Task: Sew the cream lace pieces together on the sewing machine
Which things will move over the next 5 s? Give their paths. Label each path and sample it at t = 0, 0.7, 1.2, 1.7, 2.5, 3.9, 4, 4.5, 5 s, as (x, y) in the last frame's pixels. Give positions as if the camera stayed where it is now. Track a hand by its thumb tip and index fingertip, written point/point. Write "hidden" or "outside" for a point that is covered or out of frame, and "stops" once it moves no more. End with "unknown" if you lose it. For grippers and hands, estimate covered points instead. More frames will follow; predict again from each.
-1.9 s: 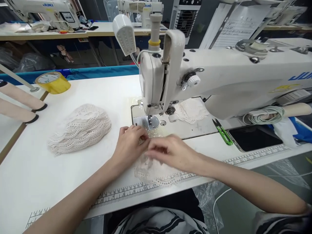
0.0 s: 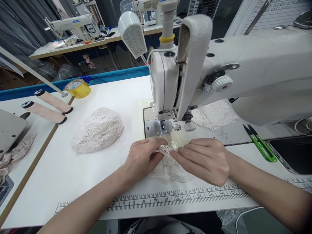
cream lace piece: (168, 165) (168, 165) (168, 174) (172, 162) (171, 151) (169, 144) (166, 141) (166, 137) (169, 130)
left hand: (158, 147)/(167, 145) (160, 148)/(169, 144) (163, 154)/(161, 153) (165, 152)/(167, 147) (169, 151)/(167, 137) (167, 148)/(165, 136) (168, 158)/(164, 146) (158, 145)/(157, 147) (166, 135)/(154, 144)
right hand: (178, 157)/(173, 160) (179, 158)/(172, 162) (170, 149)/(168, 152) (169, 137)/(162, 137) (177, 137)/(171, 132) (176, 134)/(172, 132) (172, 145)/(172, 142) (174, 142)/(174, 142) (177, 130)/(182, 139)

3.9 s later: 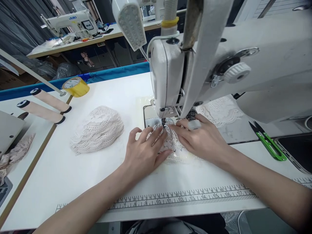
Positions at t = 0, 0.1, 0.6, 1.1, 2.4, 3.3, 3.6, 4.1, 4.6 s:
cream lace piece: (171, 143) (167, 140) (167, 135) (171, 129) (167, 129) (164, 128) stops
left hand: (169, 148)/(166, 134) (170, 158)/(165, 145) (159, 145)/(159, 146) (168, 134)/(155, 143) (161, 138)/(167, 132) (162, 139)/(166, 134) (163, 141)/(167, 134) (163, 141)/(167, 135) (162, 138)/(166, 131)
right hand: (178, 132)/(173, 130) (174, 144)/(174, 141) (176, 140)/(176, 140) (179, 128)/(184, 137) (175, 133)/(172, 136) (175, 132)/(170, 133) (173, 133)/(170, 134) (172, 135)/(168, 134) (171, 133)/(168, 126)

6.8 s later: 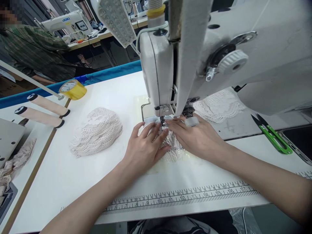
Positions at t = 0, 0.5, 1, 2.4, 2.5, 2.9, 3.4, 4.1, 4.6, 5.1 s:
cream lace piece: (170, 138) (170, 136) (164, 131) (165, 134) (165, 134) (163, 128) (161, 125) (160, 120) (155, 117) (154, 127)
left hand: (169, 144)/(168, 130) (169, 144)/(167, 128) (160, 144)/(163, 143) (157, 142)/(165, 133) (156, 141)/(165, 132) (159, 141)/(167, 134) (162, 142)/(165, 134) (162, 139)/(165, 132) (160, 134)/(162, 122) (168, 153)/(161, 143)
right hand: (179, 128)/(171, 126) (178, 129)/(171, 128) (172, 147)/(168, 138) (179, 132)/(166, 135) (178, 132)/(166, 135) (175, 133)/(167, 135) (171, 136)/(166, 135) (177, 132)/(168, 132) (175, 129)/(166, 128) (175, 136)/(163, 136)

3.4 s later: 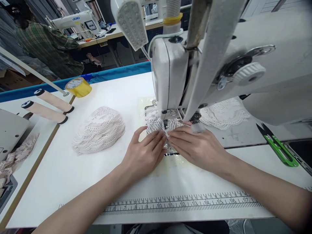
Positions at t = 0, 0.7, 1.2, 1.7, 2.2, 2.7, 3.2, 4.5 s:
cream lace piece: (165, 128) (163, 123) (159, 119) (158, 129) (168, 171) (177, 173) (177, 172) (177, 175)
left hand: (165, 145)/(168, 137) (165, 142)/(168, 135) (163, 137)/(166, 125) (171, 156)/(164, 146) (155, 142)/(154, 143) (165, 150)/(160, 145) (157, 148)/(158, 149) (160, 148)/(163, 154)
right hand: (174, 140)/(169, 138) (180, 136)/(171, 135) (179, 133)/(169, 131) (178, 140)/(166, 139) (182, 150)/(178, 164) (173, 146)/(165, 136) (173, 145)/(166, 136) (177, 150)/(168, 147)

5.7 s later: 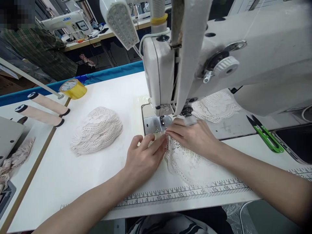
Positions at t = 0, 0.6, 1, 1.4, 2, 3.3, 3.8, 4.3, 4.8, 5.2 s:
cream lace piece: (183, 158) (183, 153) (180, 148) (178, 145) (175, 135) (173, 125) (172, 125) (171, 125) (169, 126) (168, 126)
left hand: (163, 144)/(169, 139) (168, 145)/(168, 135) (169, 143)/(168, 132) (168, 143)/(167, 131) (166, 139)/(166, 128) (165, 141)/(167, 134) (164, 140)/(166, 134) (162, 139)/(166, 134) (161, 135)/(164, 129) (160, 133)/(164, 127)
right hand: (171, 128)/(170, 130) (172, 129)/(170, 124) (170, 127)/(169, 120) (171, 128)/(167, 120) (173, 129)/(171, 124) (170, 137)/(169, 137) (171, 134)/(167, 131) (171, 135)/(167, 131) (171, 132)/(167, 128) (170, 130)/(167, 126)

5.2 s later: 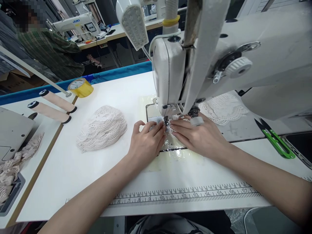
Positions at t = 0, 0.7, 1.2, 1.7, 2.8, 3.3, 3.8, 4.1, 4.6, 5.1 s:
cream lace piece: (173, 127) (179, 133) (163, 136) (158, 122) (157, 121) (164, 123) (160, 124) (158, 123) stops
left hand: (164, 133)/(168, 127) (175, 146)/(173, 135) (152, 132)/(153, 124) (168, 143)/(169, 130) (163, 138)/(167, 132) (167, 126)/(166, 125) (164, 141)/(174, 133) (165, 140)/(172, 132) (164, 135)/(171, 127) (167, 140)/(170, 135)
right hand: (175, 131)/(171, 126) (189, 123)/(175, 123) (191, 128)/(175, 129) (182, 132)/(171, 133) (175, 130)/(172, 133) (173, 123)/(173, 124) (179, 135)/(173, 137) (179, 135)/(173, 137) (177, 133)/(172, 132) (174, 135)/(171, 133)

